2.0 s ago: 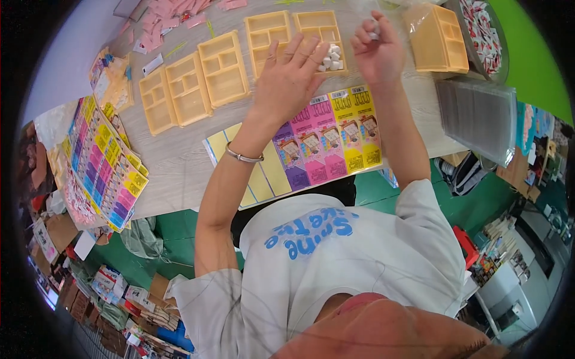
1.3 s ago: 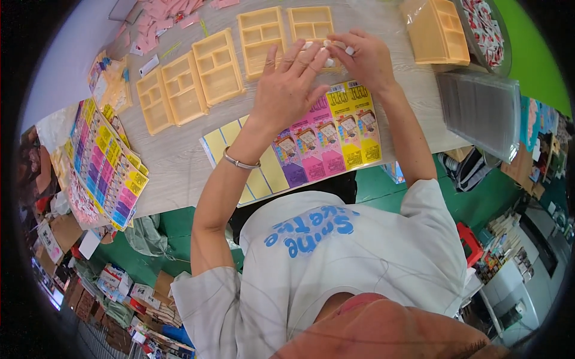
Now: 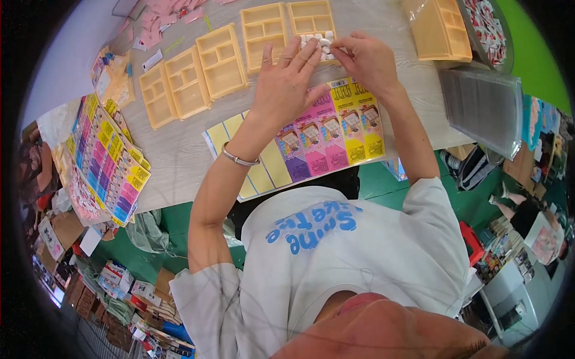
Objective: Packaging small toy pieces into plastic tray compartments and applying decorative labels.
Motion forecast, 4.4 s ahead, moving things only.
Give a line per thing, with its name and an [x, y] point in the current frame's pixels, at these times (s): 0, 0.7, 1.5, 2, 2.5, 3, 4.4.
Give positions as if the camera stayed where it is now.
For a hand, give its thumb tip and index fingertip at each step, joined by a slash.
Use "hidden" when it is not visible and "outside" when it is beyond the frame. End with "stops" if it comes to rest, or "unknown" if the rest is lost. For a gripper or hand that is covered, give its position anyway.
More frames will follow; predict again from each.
handful of white pieces: [331, 48] [368, 52] [346, 58] [342, 60] [350, 51] [358, 43] hidden
left hand: [324, 86]/[318, 51] [322, 80]/[313, 43] [316, 78]/[309, 47] [309, 77]/[313, 57] [318, 93]/[314, 49] [315, 71]/[317, 36] [243, 69]/[223, 42]
right hand: [333, 50]/[334, 42] [365, 36]/[355, 39] [334, 58]/[330, 51] [331, 56]/[325, 49] [338, 54]/[333, 45] [353, 46]/[345, 38] outside

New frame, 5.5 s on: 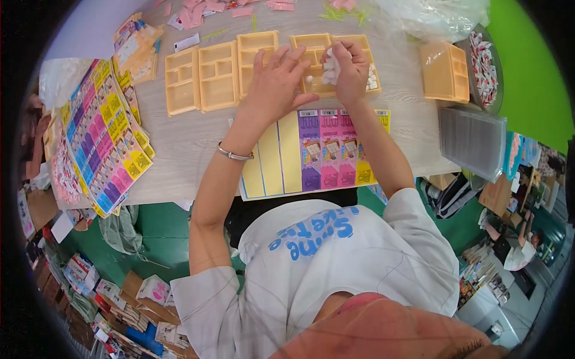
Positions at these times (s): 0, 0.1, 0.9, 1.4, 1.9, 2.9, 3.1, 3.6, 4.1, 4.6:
yellow compartment tray: [314, 65] [313, 65] [317, 67] [316, 70] [314, 69] [309, 72] [309, 73] [308, 74] stops
handful of white pieces: [331, 67] [327, 72] [331, 76] [327, 88] [320, 92] [324, 90] [334, 85] [360, 81] [340, 89] [331, 89]
left hand: [313, 98]/[305, 64] [313, 98]/[305, 65] [319, 98]/[315, 62] [313, 100]/[314, 86] [306, 94]/[308, 85] [307, 100]/[307, 89] [309, 103]/[316, 84] [314, 120]/[319, 89] [316, 128]/[319, 87] [319, 132]/[324, 88]
right hand: [336, 43]/[329, 48] [337, 45]/[330, 51] [356, 41]/[345, 52] [333, 78]/[331, 71] [319, 80]/[316, 75] [319, 93]/[315, 78] [329, 86]/[326, 71] [341, 80]/[340, 71] [327, 91]/[327, 83] [338, 75]/[337, 66]

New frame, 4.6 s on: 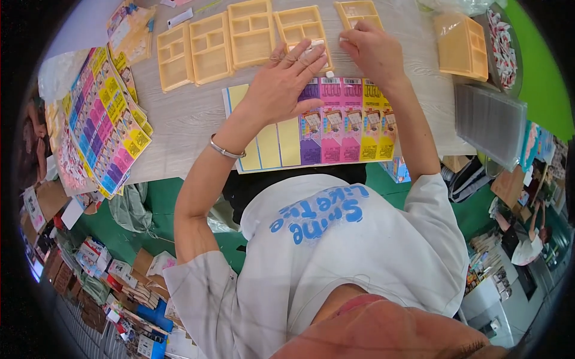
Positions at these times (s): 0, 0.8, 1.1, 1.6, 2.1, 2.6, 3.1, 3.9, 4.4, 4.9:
yellow compartment tray: [303, 39] [302, 37] [302, 39] [302, 39] [307, 40] [324, 26] stops
yellow compartment tray: [252, 33] [252, 33] [252, 33] [252, 33] [252, 33] [252, 33] [265, 33] [281, 34] [273, 36] [273, 36]
handful of white pieces: [331, 53] [313, 55] [328, 45] stops
handful of white pieces: hidden hidden hidden hidden hidden hidden hidden [297, 39] [283, 50] [282, 51]
left hand: [323, 101]/[327, 54] [303, 76]/[315, 46] [311, 84]/[320, 49] [317, 95]/[327, 59] [334, 78]/[330, 30] [298, 34]/outside [278, 67]/[270, 28] [295, 72]/[272, 19] [280, 70]/[264, 31] [259, 62]/[257, 56]
right hand: [343, 41]/[342, 32] [318, 74]/[312, 66] [341, 71]/[339, 58] [368, 66]/[365, 65] [417, 60]/[404, 55] unknown

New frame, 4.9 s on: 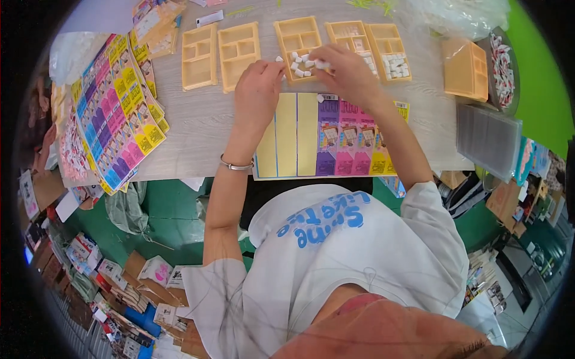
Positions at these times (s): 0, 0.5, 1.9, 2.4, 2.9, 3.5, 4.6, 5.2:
left hand: [284, 73]/[283, 67] [301, 76]/[300, 61] [312, 90]/[303, 55] [291, 73]/[283, 48] [277, 63]/[275, 59] [317, 82]/[313, 67] [310, 93]/[302, 58] [308, 77]/[300, 75]
right hand: [316, 68]/[313, 53] [324, 52]/[325, 43] [317, 66]/[315, 58] [329, 57]/[329, 47] [313, 61]/[314, 55] [322, 73]/[317, 68] [315, 77]/[311, 68] [356, 55]/[345, 49]

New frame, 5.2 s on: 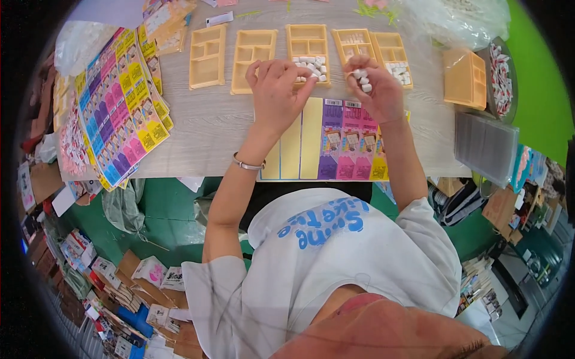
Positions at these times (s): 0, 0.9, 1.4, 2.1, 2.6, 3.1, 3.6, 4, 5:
handful of white pieces: hidden hidden hidden hidden hidden hidden [330, 28] [279, 67] [283, 56]
left hand: [315, 82]/[308, 79] [315, 83]/[323, 71] [317, 81]/[319, 69] [327, 102]/[329, 57] [238, 91]/[224, 63] [260, 96]/[254, 79] [272, 94]/[267, 89] [277, 93]/[269, 89] [295, 100]/[267, 67]
right hand: [363, 62]/[353, 55] [341, 65]/[340, 62] [326, 68]/[327, 64] [368, 74]/[364, 67] outside outside outside [275, 50]/[273, 54] [296, 27]/[287, 32]

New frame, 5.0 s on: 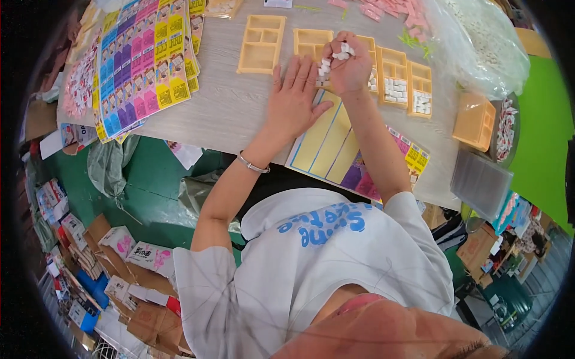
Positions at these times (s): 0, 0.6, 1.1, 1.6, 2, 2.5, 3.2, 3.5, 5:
yellow compartment tray: [313, 57] [305, 56] [303, 57] [303, 57] [304, 57] [299, 57] [297, 57] stops
handful of white pieces: [336, 57] [336, 61] [313, 72] [312, 75] [312, 75] [333, 60] [328, 50] [327, 54] [302, 73]
left hand: [329, 102]/[312, 62] [328, 102]/[317, 68] [298, 82]/[298, 61] [302, 85]/[306, 66] [305, 83]/[309, 64] [304, 82]/[306, 65] [304, 85]/[307, 66] [305, 84]/[306, 66] [292, 81]/[298, 60]
right hand: [353, 35]/[343, 37] [352, 58]/[347, 58] [317, 67]/[318, 59] [338, 55]/[337, 48] [332, 57]/[335, 51] [331, 63]/[335, 56] [326, 31]/[317, 27] [330, 33]/[325, 26] [311, 72]/[310, 67]

